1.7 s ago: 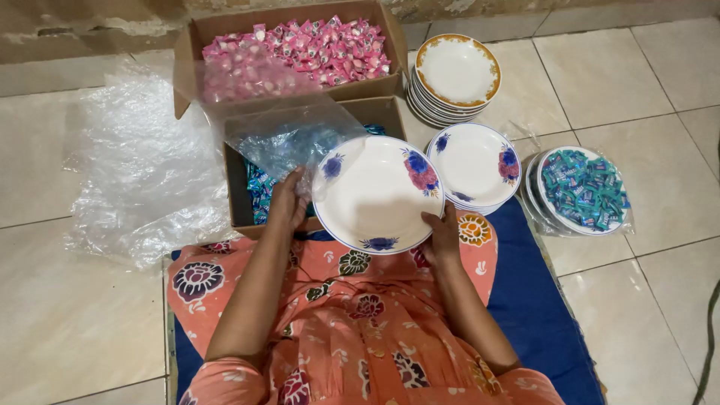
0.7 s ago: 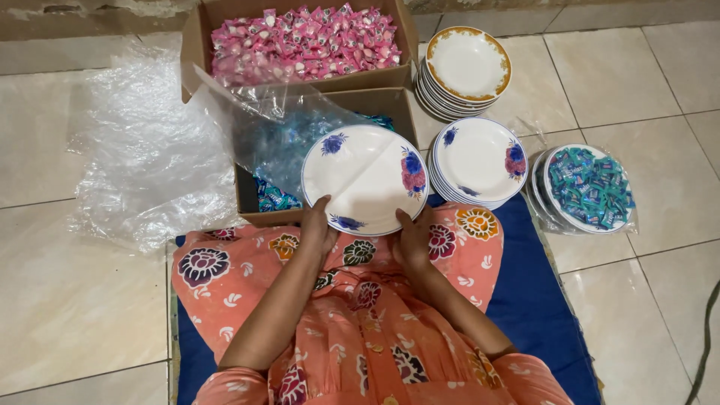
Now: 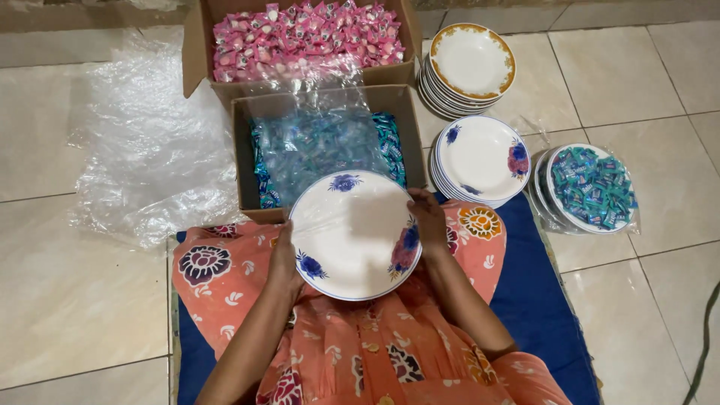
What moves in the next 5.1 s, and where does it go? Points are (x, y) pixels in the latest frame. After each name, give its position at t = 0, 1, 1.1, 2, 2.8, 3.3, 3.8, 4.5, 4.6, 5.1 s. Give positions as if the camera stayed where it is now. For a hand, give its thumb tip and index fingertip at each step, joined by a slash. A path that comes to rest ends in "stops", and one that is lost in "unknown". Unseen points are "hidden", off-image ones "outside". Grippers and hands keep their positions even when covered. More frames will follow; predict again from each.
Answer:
white plate with blue and red flowers: (356, 235) (353, 267) (353, 265) (353, 204) (340, 196) (341, 201) (342, 195) (337, 187) (342, 183) (354, 184)
clear plastic bag: (321, 146) (347, 199) (346, 198) (338, 166) (316, 167) (335, 172) (347, 162) (339, 169) (342, 162) (353, 172)
left hand: (297, 217)/(310, 218) (291, 281)/(300, 267) (289, 282)/(298, 264) (300, 209)/(310, 213) (305, 215)/(301, 211) (295, 216)/(292, 213) (292, 207)/(284, 199) (292, 207)/(292, 199) (295, 208)/(296, 198) (304, 211)/(312, 222)
right hand: (406, 203)/(408, 190) (414, 244)/(430, 257) (414, 241)/(427, 252) (375, 236)/(390, 228) (418, 195)/(421, 185) (403, 211)/(391, 210) (350, 262)/(340, 255) (366, 227)/(390, 190) (377, 213)/(409, 190) (374, 218)/(379, 217)

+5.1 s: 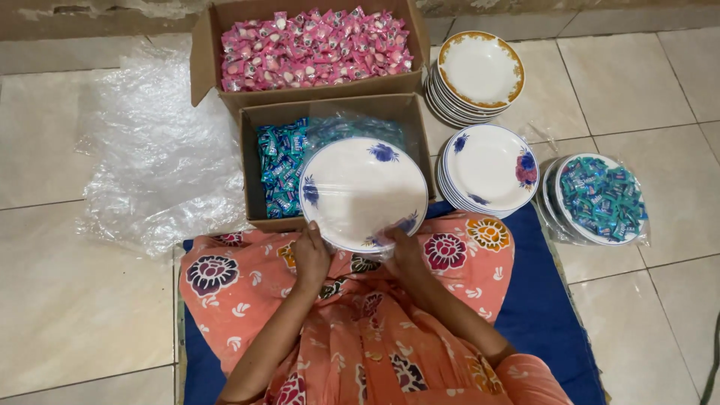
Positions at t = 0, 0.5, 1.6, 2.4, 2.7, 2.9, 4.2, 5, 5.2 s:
white plate with blue and red flowers: (363, 195) (366, 170) (355, 189) (334, 188) (333, 178) stops
clear plastic bag: (362, 183) (357, 185) (355, 200) (341, 216) (335, 205) (335, 207) (334, 197) (334, 190) (333, 190)
left hand: (313, 223)/(321, 233) (351, 245)/(356, 237) (310, 223)/(318, 217) (290, 209)/(275, 204) (311, 256)/(294, 228) (296, 238)/(287, 235) (281, 240)/(284, 236) (275, 210)/(278, 210) (283, 207)/(283, 208)
right hand: (382, 230)/(388, 229) (388, 206)/(388, 203) (413, 194)/(406, 202) (398, 184)/(393, 199) (382, 253)/(386, 203) (382, 249)/(384, 227) (401, 226)/(395, 218) (391, 198)/(383, 189) (379, 220)/(378, 200)

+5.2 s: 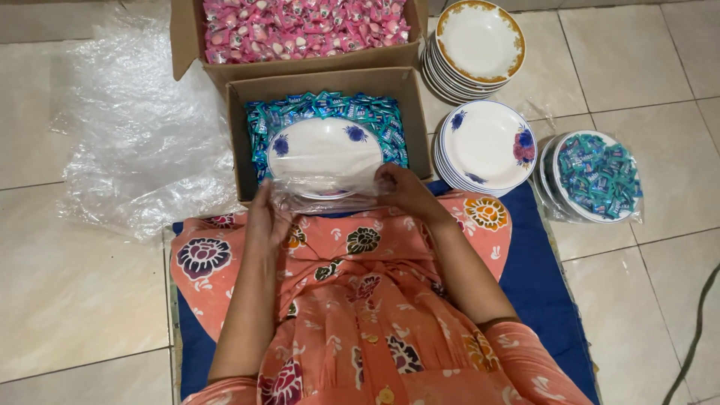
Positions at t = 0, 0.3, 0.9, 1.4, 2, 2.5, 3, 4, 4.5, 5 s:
clear plastic bag: (326, 169) (329, 170) (324, 164) (326, 164) (326, 165) (328, 164) (329, 159) (328, 155) (330, 155) (332, 150)
left hand: (274, 187)/(275, 188) (277, 216)/(276, 197) (273, 179)/(272, 180) (266, 180)/(266, 185) (285, 196)/(274, 188) (285, 180)/(285, 176) (275, 174)/(274, 173) (271, 163)/(271, 169) (308, 180)/(316, 180) (313, 177)/(304, 136)
right hand: (374, 199)/(373, 179) (392, 175)/(386, 168) (392, 154)/(389, 152) (391, 146)/(394, 151) (379, 175)/(387, 150) (395, 160)/(394, 152) (391, 141)/(394, 140) (388, 140)/(388, 134) (375, 160)/(376, 155) (354, 185)/(358, 130)

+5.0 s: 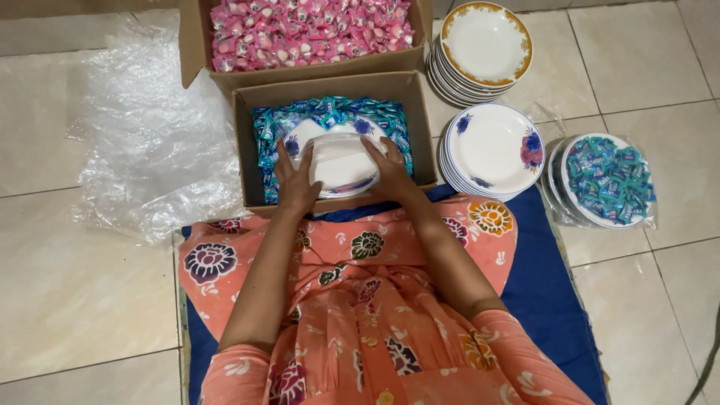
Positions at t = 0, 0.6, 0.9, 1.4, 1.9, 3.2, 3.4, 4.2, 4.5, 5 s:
handful of blue wrapped candies: hidden hidden hidden hidden hidden (335, 178) (343, 162) stops
left hand: (318, 185)/(309, 144) (279, 166)/(286, 151) (301, 209)/(297, 189) (281, 182)/(287, 180) (275, 177)/(273, 160) (334, 181)/(338, 169) (299, 162)/(300, 147) (290, 198)/(290, 190) (281, 184)/(287, 169) (270, 177)/(263, 152)
right hand: (358, 192)/(363, 138) (404, 148)/(399, 132) (396, 177)/(393, 162) (401, 170)/(392, 169) (402, 158)/(393, 151) (387, 157)/(385, 147) (401, 154)/(400, 143) (396, 181)/(393, 181) (394, 185)/(393, 185) (398, 176)/(393, 173)

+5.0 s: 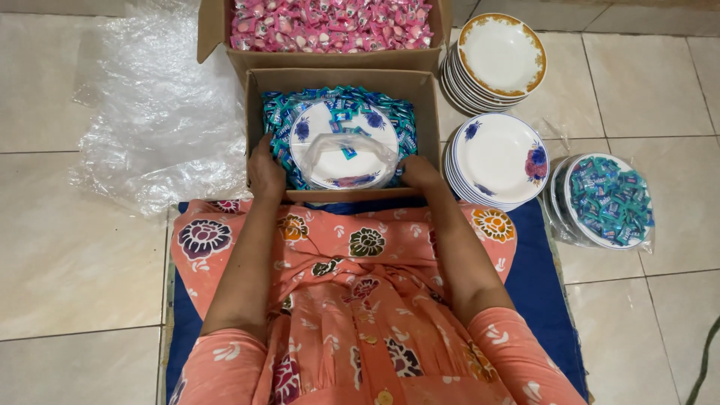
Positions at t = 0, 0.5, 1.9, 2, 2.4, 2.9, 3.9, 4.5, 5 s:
left hand: (273, 159)/(268, 133) (277, 156)/(270, 137) (285, 173)/(280, 169) (294, 189)/(288, 174) (297, 197)/(294, 200) (281, 165)/(285, 152) (339, 160)/(332, 139) (297, 191)/(297, 193) (287, 177)/(287, 177)
right hand: (400, 175)/(395, 172) (398, 165)/(400, 155) (400, 151)/(400, 139) (399, 176)/(403, 175) (396, 183)/(396, 183) (406, 160)/(402, 146) (400, 160)/(397, 153) (391, 186)/(392, 188) (402, 163)/(397, 152)

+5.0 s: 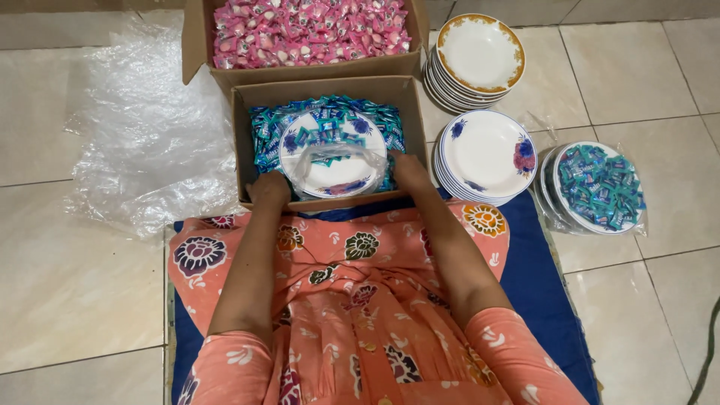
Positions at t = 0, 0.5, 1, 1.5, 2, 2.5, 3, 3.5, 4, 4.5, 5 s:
handful of blue wrapped candies: hidden (261, 163) (328, 168) (329, 170) (326, 168) (326, 168) (326, 168) (326, 168) hidden hidden hidden
handful of blue wrapped candies: hidden hidden hidden hidden hidden hidden (392, 169) (393, 161) (394, 149) hidden hidden
left hand: (280, 189)/(280, 189) (266, 165)/(259, 156) (332, 179)/(327, 156) (335, 173)/(329, 143) (296, 189)/(286, 166) (282, 198)/(279, 197) (274, 177)/(274, 170) (270, 170)/(263, 165) (313, 173)/(315, 165) (274, 164)/(268, 153) (291, 194)/(288, 191)
right hand: (393, 167)/(387, 156) (397, 154)/(394, 143) (405, 144)/(401, 136) (359, 163)/(338, 146) (390, 176)/(390, 160) (389, 186)/(394, 181) (399, 165)/(394, 164) (392, 160)/(393, 152) (392, 147)/(384, 142) (389, 177)/(390, 172) (387, 187)/(391, 186)

